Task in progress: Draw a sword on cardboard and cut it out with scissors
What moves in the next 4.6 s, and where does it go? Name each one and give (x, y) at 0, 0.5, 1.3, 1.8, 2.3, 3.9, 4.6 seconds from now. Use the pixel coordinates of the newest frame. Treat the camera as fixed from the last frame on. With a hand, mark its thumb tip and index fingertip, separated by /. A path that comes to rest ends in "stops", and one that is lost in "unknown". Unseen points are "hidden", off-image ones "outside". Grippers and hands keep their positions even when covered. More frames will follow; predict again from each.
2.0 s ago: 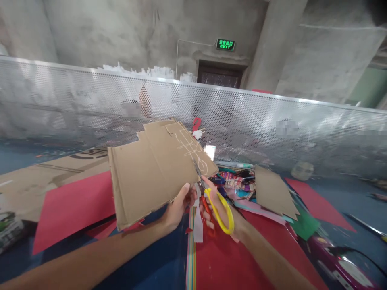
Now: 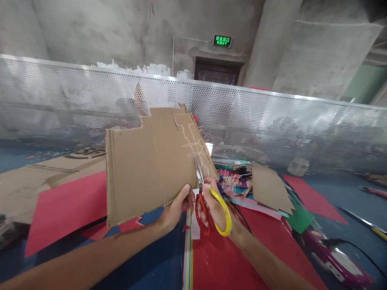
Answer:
cardboard sheet with sword drawing: (157, 161) (158, 157) (160, 159) (160, 162) (163, 158) (168, 162) (167, 161)
scissors with red and yellow handles: (208, 199) (208, 199) (210, 201) (210, 200) (213, 196) stops
right hand: (202, 183)/(199, 185) (199, 190)/(197, 185) (206, 183)/(196, 181) (204, 185)/(194, 188) (209, 179)/(195, 186) (213, 176)/(205, 201) (207, 180)/(201, 178)

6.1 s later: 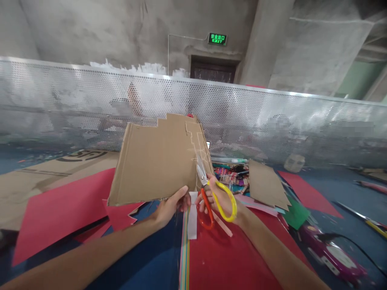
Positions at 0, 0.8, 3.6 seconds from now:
scissors with red and yellow handles: (211, 193) (206, 196) (220, 191)
right hand: (206, 178)/(197, 181) (200, 181)/(195, 178) (221, 169)/(209, 181)

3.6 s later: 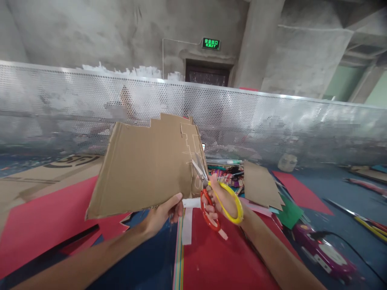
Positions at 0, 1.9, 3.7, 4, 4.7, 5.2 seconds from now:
cardboard sheet with sword drawing: (151, 165) (146, 156) (147, 164) (146, 164) (148, 161) (150, 163)
scissors with red and yellow handles: (213, 194) (207, 198) hidden (196, 200) (199, 197) (201, 195)
left hand: (179, 194)/(180, 215) (182, 191)/(178, 181) (178, 191)/(188, 191) (179, 192)/(183, 188) (178, 191)/(186, 189) (182, 193)/(189, 189)
right hand: (214, 171)/(203, 184) (208, 174)/(189, 192) unknown

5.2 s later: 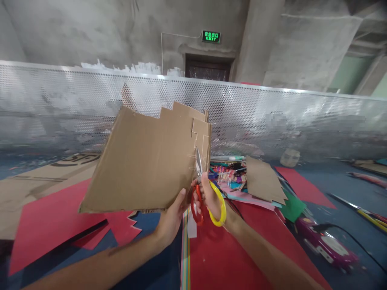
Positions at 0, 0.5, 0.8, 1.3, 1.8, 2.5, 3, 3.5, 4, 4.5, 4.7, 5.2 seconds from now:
cardboard sheet with sword drawing: (154, 160) (156, 158) (156, 157) (157, 158) (156, 159) (153, 161) (165, 150) (170, 161) (176, 172) (179, 157) (178, 154) (169, 156)
scissors with red and yellow handles: (205, 190) (204, 194) (204, 194) (203, 196) (203, 196) (209, 190) (240, 186) (258, 176) (242, 176) (244, 185) (224, 195) (218, 198)
left hand: (187, 189)/(193, 184) (186, 188)/(192, 186) (185, 189)/(190, 185) (185, 188)/(191, 186) (185, 188)/(192, 186) (182, 186)/(185, 181) (162, 174)/(163, 170) unknown
right hand: (204, 172)/(190, 187) (198, 175)/(189, 192) (197, 176)/(189, 194) (195, 177)/(189, 195) (197, 177)/(191, 194) (202, 172)/(195, 189) (226, 172)/(227, 193) (246, 169)/(243, 178) (229, 180)/(230, 181) (224, 177)/(216, 172) (205, 182)/(202, 173) (198, 190)/(197, 186)

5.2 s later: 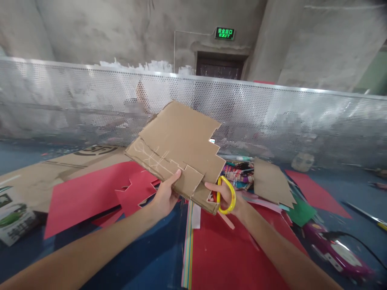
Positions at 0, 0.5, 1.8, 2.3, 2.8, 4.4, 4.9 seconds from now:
cardboard sheet with sword drawing: (178, 151) (176, 155) (191, 161) (185, 151) (190, 156) (191, 164) (190, 162)
scissors with red and yellow handles: (224, 194) (239, 169) (226, 197) (216, 194) (217, 197) (217, 202) (220, 203)
left hand: (182, 172)/(182, 171) (174, 168)/(173, 164) (176, 170)/(176, 165) (170, 165)/(173, 161) (171, 166)/(174, 163) (174, 166)/(176, 164) (176, 167)/(178, 164)
right hand: (204, 185)/(204, 182) (235, 159)/(228, 167) (219, 178)/(208, 207) (221, 166)/(194, 197) (214, 170)/(194, 197) (206, 179)/(195, 207) (207, 179)/(198, 210)

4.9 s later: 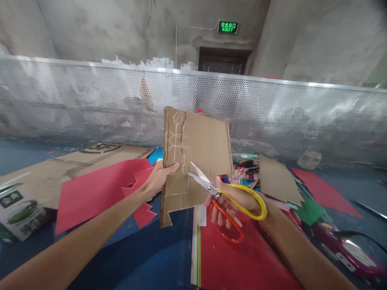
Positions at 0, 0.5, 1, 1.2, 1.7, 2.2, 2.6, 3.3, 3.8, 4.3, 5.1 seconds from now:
cardboard sheet with sword drawing: (195, 159) (197, 159) (199, 153) (198, 155) (196, 158) (198, 160) (198, 160) (202, 160) stops
scissors with red and yellow handles: (227, 201) (228, 203) (222, 199) (216, 196) (211, 197) (211, 199) (211, 200) (211, 198) (210, 195) stops
right hand: (214, 176)/(205, 207) (212, 179)/(206, 208) (209, 175)/(203, 200) (202, 176)/(200, 196) (198, 182)/(201, 201) unknown

